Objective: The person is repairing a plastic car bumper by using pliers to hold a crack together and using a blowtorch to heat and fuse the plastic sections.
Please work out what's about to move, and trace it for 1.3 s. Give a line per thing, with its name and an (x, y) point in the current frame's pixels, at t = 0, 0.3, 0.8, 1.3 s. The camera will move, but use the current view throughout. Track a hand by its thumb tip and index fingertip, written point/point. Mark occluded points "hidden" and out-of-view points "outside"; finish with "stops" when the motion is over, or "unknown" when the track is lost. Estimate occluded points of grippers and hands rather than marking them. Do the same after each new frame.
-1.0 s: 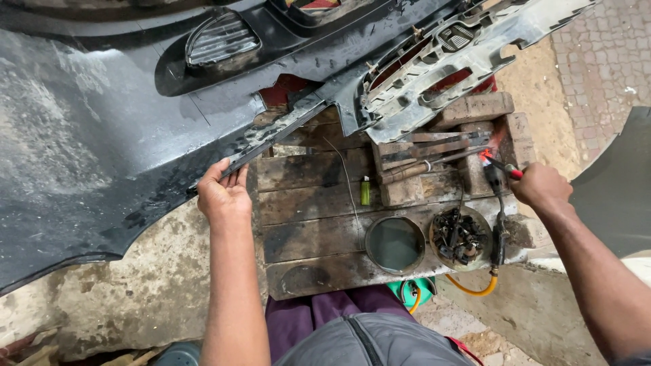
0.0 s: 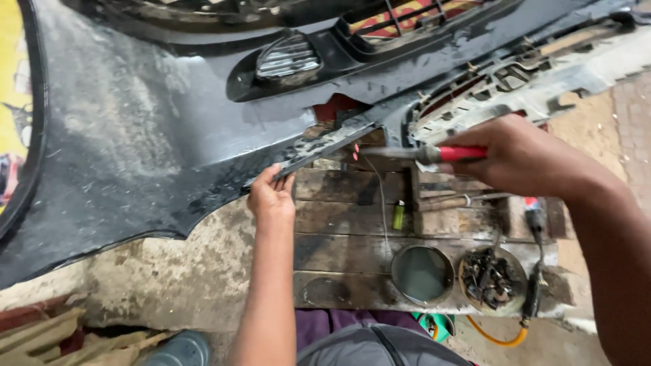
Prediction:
red-handled pliers: (429, 155) (371, 118) (345, 132) (330, 136)
small red-hot metal staple: (356, 151) (318, 114) (303, 140) (293, 153)
left hand: (278, 168)/(273, 169) (290, 169)/(282, 175) (306, 170)/(293, 181) (310, 169)/(296, 183)
right hand: (452, 170)/(439, 163) (387, 134)/(380, 118) (363, 137)/(355, 130) (352, 125)/(334, 131)

